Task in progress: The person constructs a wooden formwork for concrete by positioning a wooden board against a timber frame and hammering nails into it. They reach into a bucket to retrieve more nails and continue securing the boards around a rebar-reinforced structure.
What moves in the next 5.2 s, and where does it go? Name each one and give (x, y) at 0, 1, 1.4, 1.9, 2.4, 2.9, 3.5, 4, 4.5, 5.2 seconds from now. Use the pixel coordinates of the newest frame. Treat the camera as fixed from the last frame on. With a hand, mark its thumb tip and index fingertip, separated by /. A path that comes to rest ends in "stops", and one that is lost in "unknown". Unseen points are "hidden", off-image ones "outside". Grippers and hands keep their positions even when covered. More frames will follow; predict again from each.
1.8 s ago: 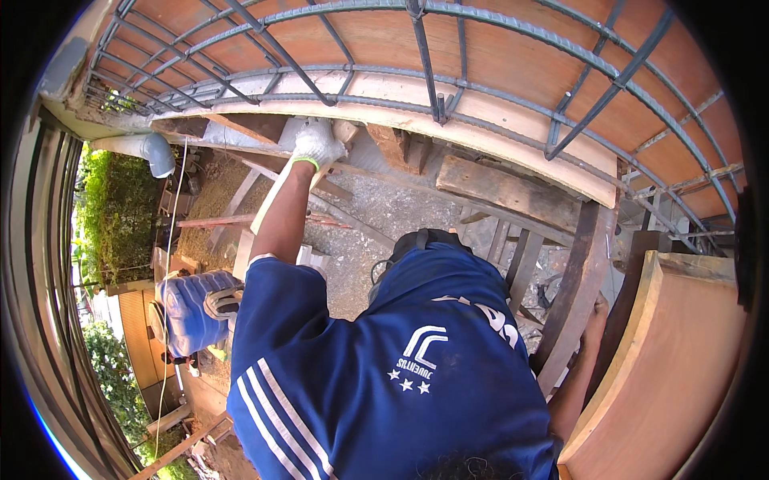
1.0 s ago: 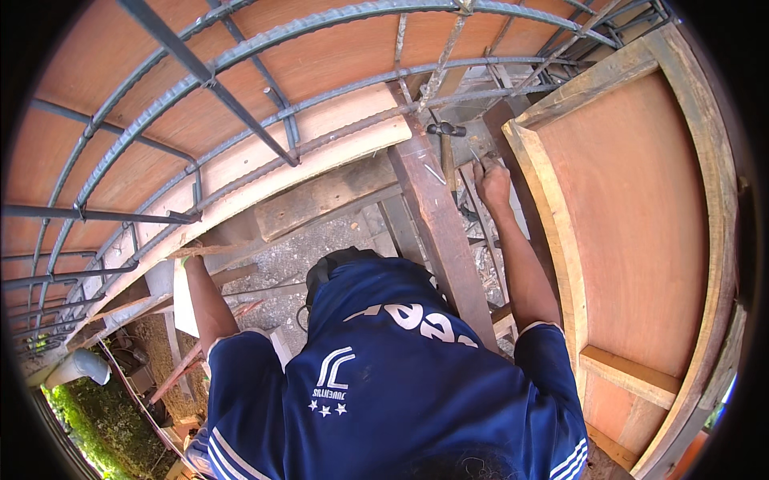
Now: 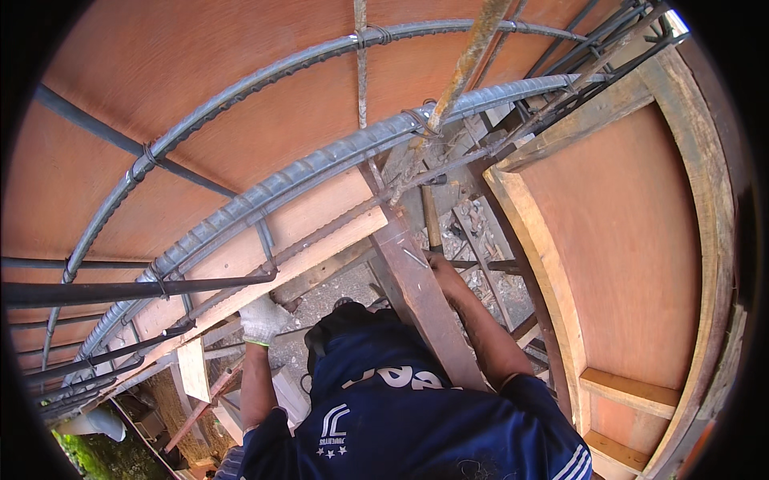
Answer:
short weathered wooden board: (336, 263) (418, 192) (426, 175) (432, 162) (428, 152) (425, 149) (429, 160) (443, 157) (441, 165) (436, 172)
left hand: (295, 301)/(265, 276) (361, 251)/(358, 232) (360, 202)/(380, 201) (363, 197)/(386, 197) (350, 244)/(367, 224) (366, 241)/(361, 199) (372, 240)/(370, 214) (375, 244)/(371, 219) stops
right hand: (407, 264)/(406, 257) (456, 170)/(448, 161) (474, 154)/(462, 146) (466, 157)/(446, 143) (461, 147)/(441, 130) (453, 147)/(433, 133) (459, 152)/(443, 136) (461, 154)/(446, 137) stops

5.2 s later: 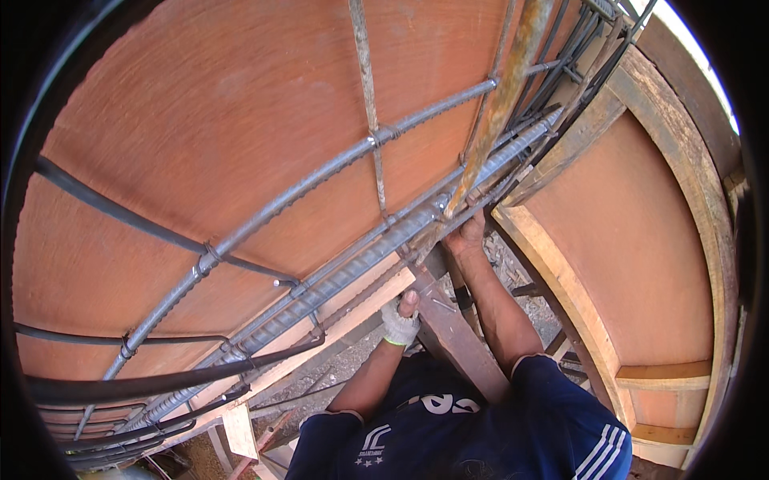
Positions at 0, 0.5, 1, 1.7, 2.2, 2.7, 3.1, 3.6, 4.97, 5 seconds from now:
short weathered wooden board: (451, 218) (465, 183) (458, 189) (497, 164) (484, 172) (448, 200) (438, 202) (440, 257) hidden hidden
left hand: (409, 294)/(398, 271) (428, 282)/(400, 256) (399, 277)/(371, 256) (398, 278)/(372, 268) (397, 279)/(372, 272) (388, 286)/(368, 275) (361, 299)/(349, 297) (382, 311)/(371, 295) (332, 331)/(304, 329) (332, 332)/(303, 330)
right hand: (474, 195)/(453, 183) (486, 173)/(465, 159) (475, 182)/(458, 167) (487, 173)/(474, 157) (479, 175)/(466, 158) (486, 190)/(455, 178) (473, 196)/(438, 184) (433, 276)/(429, 267) (441, 272)/(441, 271) (441, 273)/(441, 273)

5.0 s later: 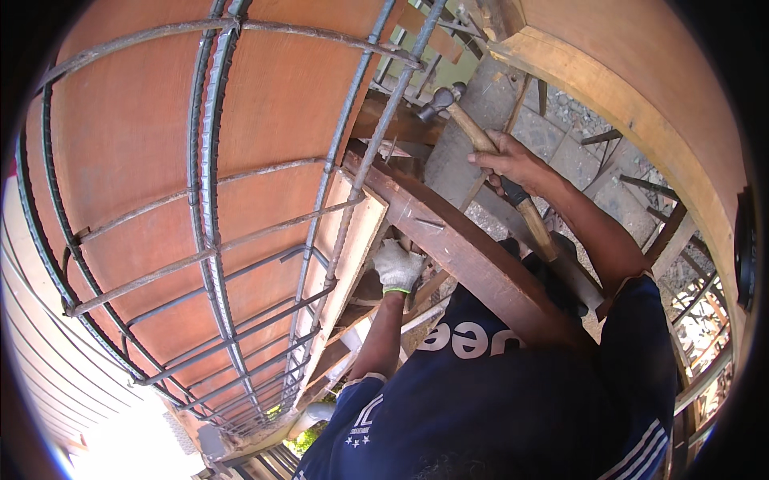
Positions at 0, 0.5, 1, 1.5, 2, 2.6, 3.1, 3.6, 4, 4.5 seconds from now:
ball-peen hammer with wooden handle: (496, 164) (477, 184) (487, 153) (501, 150) (490, 150) (447, 173) (455, 152) (483, 145) (472, 172) (457, 189)
left hand: (420, 242)/(398, 249) (421, 242)/(398, 249) (420, 243)/(397, 247) (418, 241)/(397, 244) (413, 243)/(399, 241) (398, 248)/(389, 238) stops
right hand: (474, 158)/(481, 155) (455, 185)/(468, 182) (470, 151)/(475, 130) (477, 167)/(484, 148) (477, 161)/(482, 147) (444, 174)/(447, 159) (455, 160)/(456, 137) (466, 154)/(468, 136) (453, 166)/(455, 161) (443, 192)/(442, 182)

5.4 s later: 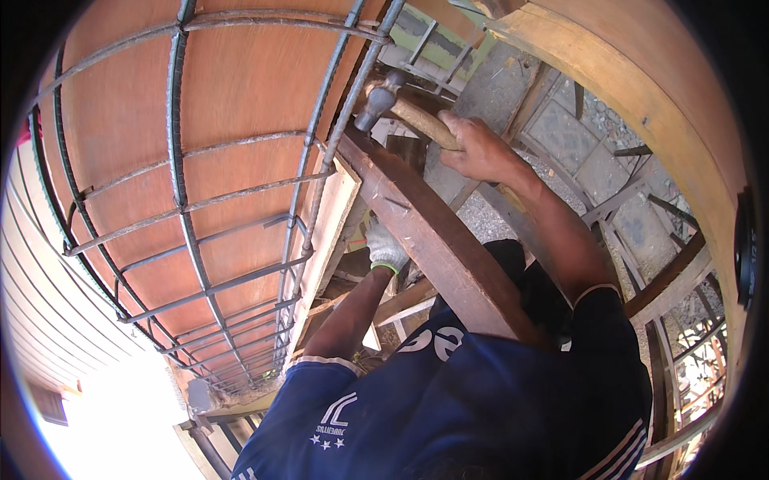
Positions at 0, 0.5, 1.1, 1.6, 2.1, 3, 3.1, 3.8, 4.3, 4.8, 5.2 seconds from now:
ball-peen hammer with wooden handle: (452, 142) (489, 127) (450, 136) (485, 141) (536, 144) (524, 137) (527, 133) (530, 125) (539, 125) (501, 122) (499, 103)
short weathered wooden board: (405, 154) (410, 156) (408, 150) (414, 222) (415, 199) (481, 119) (483, 127) (473, 154) (475, 157) (447, 103) (471, 58)
left hand: (408, 230)/(400, 221) (412, 230)/(404, 229) (412, 220)/(402, 222) (415, 227)/(396, 215) (424, 222)/(400, 215) (475, 158)/(464, 142) (471, 178)/(451, 154) (449, 242)/(420, 208) (404, 234)/(452, 217) (411, 211)/(422, 181) (445, 156)/(448, 136)
right hand: (446, 141)/(435, 111) (462, 128)/(466, 115) (443, 132)/(438, 104) (469, 141)/(471, 127) (514, 138)/(523, 130) (494, 110)/(501, 110) (496, 103)/(502, 103) (501, 96)/(508, 92) (529, 100)/(503, 104) (483, 107)/(474, 109) (483, 71)/(478, 73)

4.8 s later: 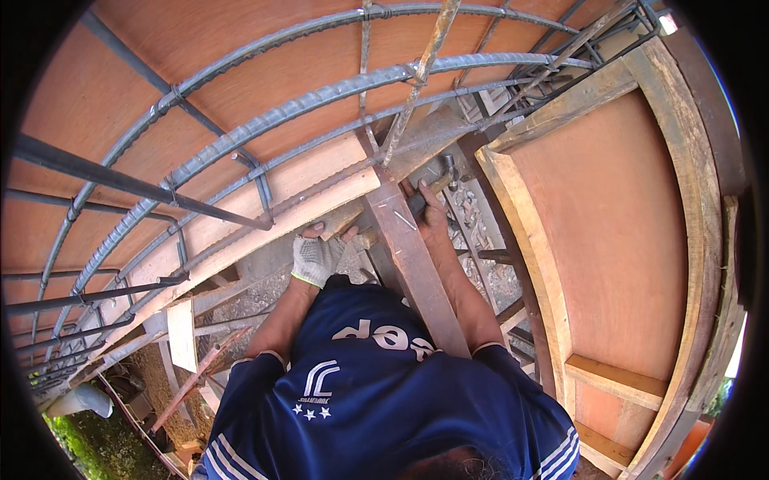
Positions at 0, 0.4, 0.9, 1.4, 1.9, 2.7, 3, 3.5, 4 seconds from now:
ball-peen hammer with wooden handle: (423, 196) (432, 184) (438, 181) (436, 183) (427, 180) (426, 180) (426, 181) (440, 222) (417, 224)
short weathered wooden board: (402, 162) (433, 145) (451, 147) (454, 152) (429, 131) (425, 132) (425, 135) (424, 132) (426, 129)
left hand: (321, 227)/(331, 204) (353, 194)/(356, 180) (363, 164)/(387, 157) (364, 158)/(391, 151) (351, 161)/(380, 159) (345, 160)/(376, 158) (344, 160)/(376, 158) (344, 156)/(378, 154) (341, 164)/(375, 157)
right hand: (422, 180)/(405, 175) (442, 161)/(429, 157) (451, 155)/(438, 152) (448, 156)/(439, 154) (437, 152)/(428, 152) (438, 153)/(428, 154) (439, 154)/(426, 154) (430, 197)/(431, 201) (405, 198)/(418, 186)

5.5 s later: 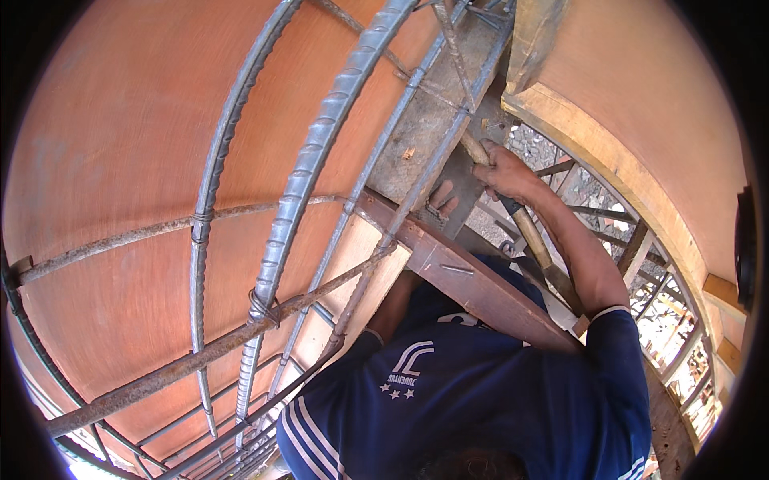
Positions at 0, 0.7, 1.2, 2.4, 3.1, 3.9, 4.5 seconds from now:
left hand: (387, 208)/(416, 178) (389, 204)/(413, 177) (391, 208)/(417, 176) (396, 172)/(428, 158) (394, 182)/(425, 159) (395, 179)/(429, 155) (392, 171)/(433, 150)
right hand: (471, 172)/(472, 160) (472, 174)/(466, 158) (478, 172)/(478, 159) (475, 162)/(478, 156) (476, 170)/(473, 158) (473, 169)/(476, 161) (477, 158)/(477, 148)

